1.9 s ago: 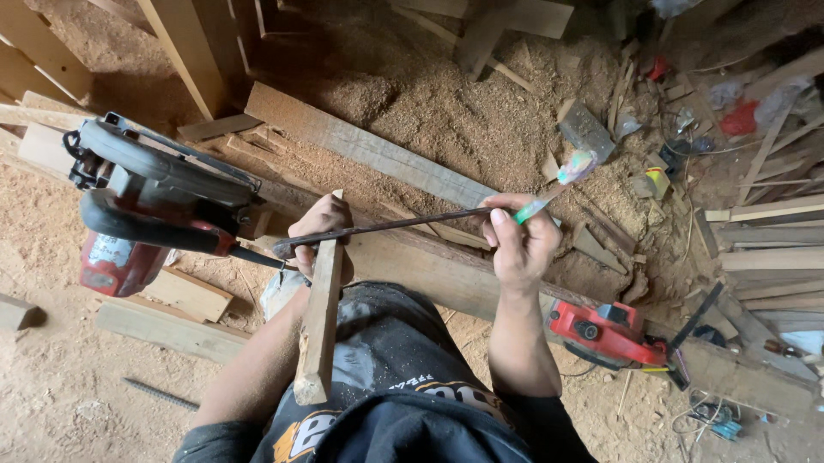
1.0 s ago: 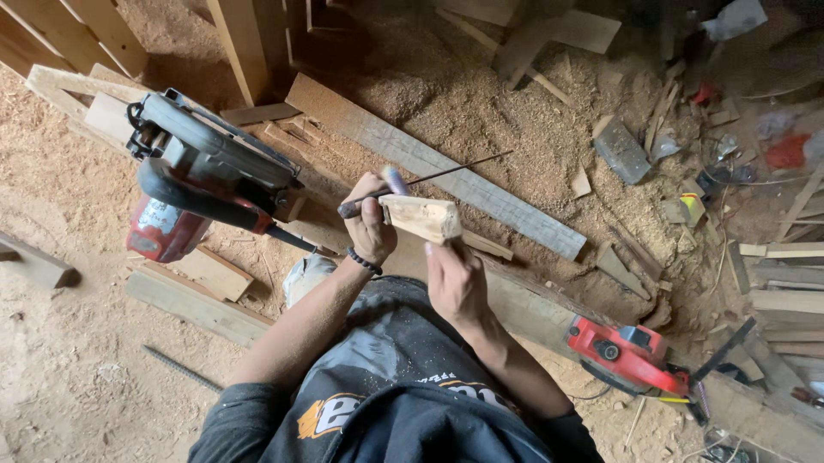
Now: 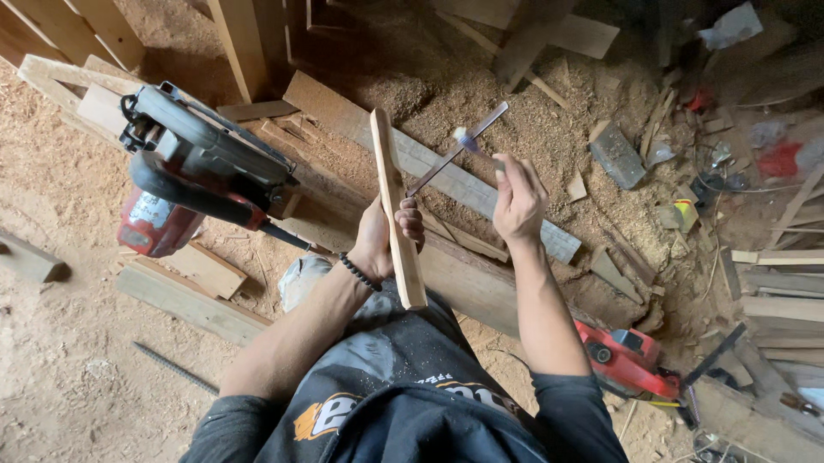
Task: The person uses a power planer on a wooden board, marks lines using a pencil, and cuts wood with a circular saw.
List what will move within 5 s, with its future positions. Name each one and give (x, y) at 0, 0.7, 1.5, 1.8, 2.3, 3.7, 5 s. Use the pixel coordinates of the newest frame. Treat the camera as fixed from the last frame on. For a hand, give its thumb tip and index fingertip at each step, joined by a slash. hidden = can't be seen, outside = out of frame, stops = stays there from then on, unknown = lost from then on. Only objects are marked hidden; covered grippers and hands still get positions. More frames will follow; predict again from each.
wooden saw guide fence with metal rod: (395, 203) (391, 206) (388, 206) (359, 188) (402, 203) (275, 39) (226, 25)
green-handled toothbrush: (491, 157) (448, 187) (506, 145) (479, 184) (451, 268) (404, 256) (404, 256)
left hand: (392, 184)/(404, 205) (391, 190)/(397, 207) (383, 184)/(394, 207) (345, 175)/(371, 196) (414, 220)/(395, 200) (131, 178)/(103, 142) (168, 230)/(132, 157)
right hand: (505, 174)/(493, 158) (462, 193)/(454, 185) (515, 158)/(504, 141) (485, 197)/(482, 195) (447, 267)/(460, 248) (279, 52)/(283, 62) (235, 38)/(240, 45)

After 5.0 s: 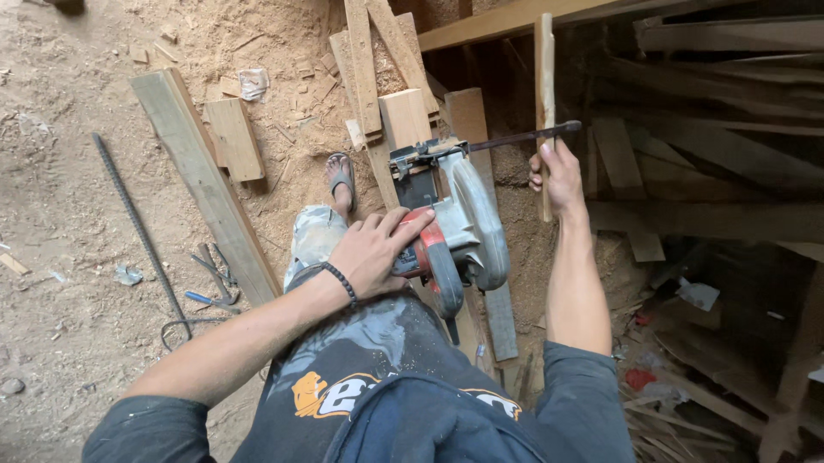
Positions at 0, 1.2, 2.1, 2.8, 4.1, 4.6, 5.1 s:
red and grey circular saw: (448, 229) (448, 231) (448, 231) (447, 230) (416, 203) (427, 210) (422, 206)
wooden saw guide fence with metal rod: (546, 129) (463, 140) (463, 137) (464, 137) (478, 147) (493, 168) (489, 160)
left hand: (402, 285)/(428, 212) (401, 281)/(428, 210) (404, 285)/(430, 209) (406, 284)/(432, 209) (384, 160)/(383, 141) (410, 281)/(405, 263) (447, 266)/(439, 264)
right hand: (542, 145)/(537, 146) (469, 151)/(460, 145) (469, 141)/(461, 154) (465, 135)/(455, 143) (466, 283)/(469, 273) (473, 282)/(467, 286) (450, 277)/(460, 264)

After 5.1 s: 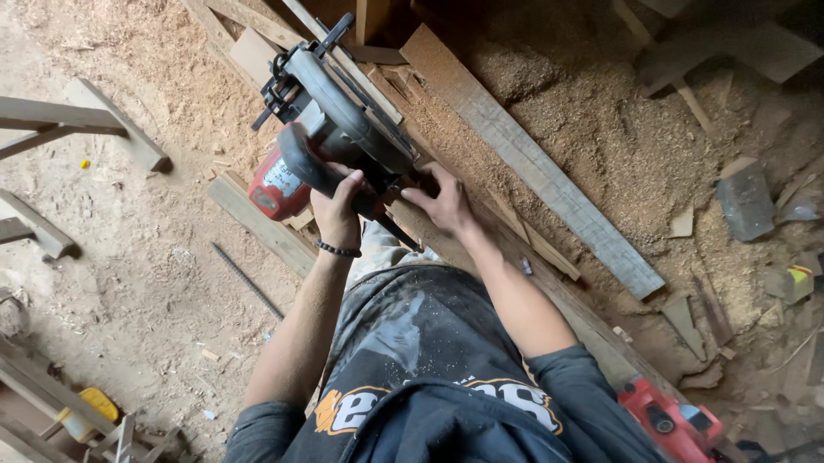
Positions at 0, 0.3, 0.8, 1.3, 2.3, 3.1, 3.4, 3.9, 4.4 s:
red and grey circular saw: (328, 135) (328, 135) (329, 150) (328, 150) (326, 154) (316, 146) (315, 146) (304, 136) (388, 211)
wooden saw guide fence with metal rod: (332, 46) (335, 45) (329, 57) (326, 54) (322, 61) (313, 56) (306, 49) (294, 46) (386, 124)
left hand: (358, 171)/(355, 174) (364, 174)/(358, 177) (353, 185)/(349, 198) (341, 190)/(333, 197) (351, 184)/(344, 191) (360, 183)/(354, 191) (309, 190)/(339, 178) (321, 193)/(311, 213) (319, 190)/(323, 177)
right hand: (403, 192)/(414, 175) (396, 194)/(418, 169) (371, 205)/(407, 145) (373, 209)/(406, 147) (416, 177)/(421, 170) (418, 176)/(410, 183) (414, 179)/(411, 204) (306, 217)/(306, 165) (373, 278)/(375, 251)

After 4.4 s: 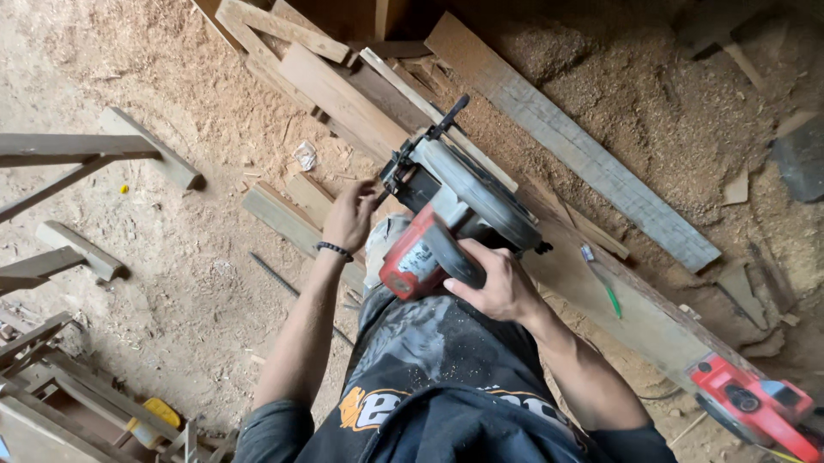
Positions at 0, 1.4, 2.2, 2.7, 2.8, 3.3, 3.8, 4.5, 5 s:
red and grey circular saw: (451, 212) (468, 257) (471, 259) (471, 261) (468, 261) stops
wooden saw guide fence with metal rod: (443, 123) (464, 174) (466, 176) (466, 178) (465, 178) (466, 176) stops
left hand: (376, 198)/(377, 184) (391, 232)/(396, 238) (399, 235)/(397, 254) (394, 236)/(396, 251) stops
right hand: (449, 283)/(448, 255) (486, 332)/(474, 308) (486, 332)/(473, 303) (489, 338)/(475, 315) (489, 337)/(475, 315) (492, 337)/(479, 318) (486, 341)/(478, 317) (489, 336)/(479, 319) (488, 335)/(479, 318)

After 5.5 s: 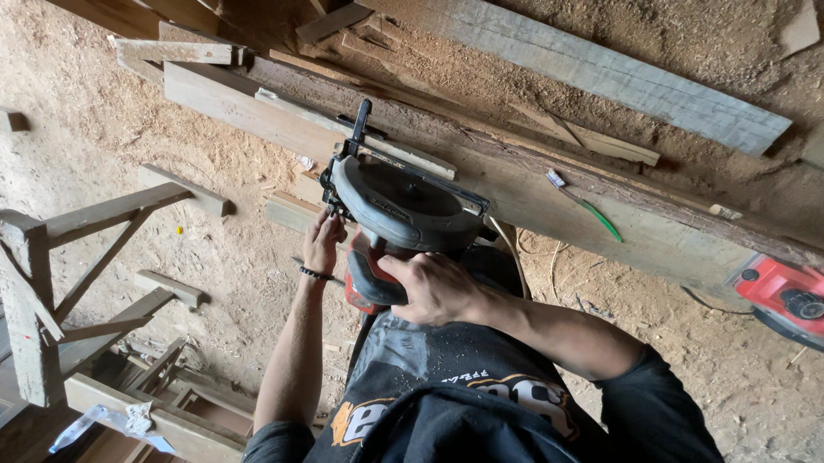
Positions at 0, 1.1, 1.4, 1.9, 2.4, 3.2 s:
red and grey circular saw: (397, 219) (403, 224) (386, 192) (308, 136) (242, 114) (246, 130)
wooden saw guide fence with metal rod: (358, 132) (367, 135) (346, 101) (260, 48) (194, 22) (181, 38)
left hand: (333, 214)/(344, 219) (341, 217)/(347, 223) (324, 187)/(333, 197) (258, 140)/(269, 150) (199, 121)/(206, 124) (239, 122)/(252, 131)
right hand: (398, 299)/(387, 280) (399, 304)/(387, 286) (374, 274)/(365, 257) (284, 202)/(282, 183) (214, 176)/(210, 153) (140, 180)/(168, 137)

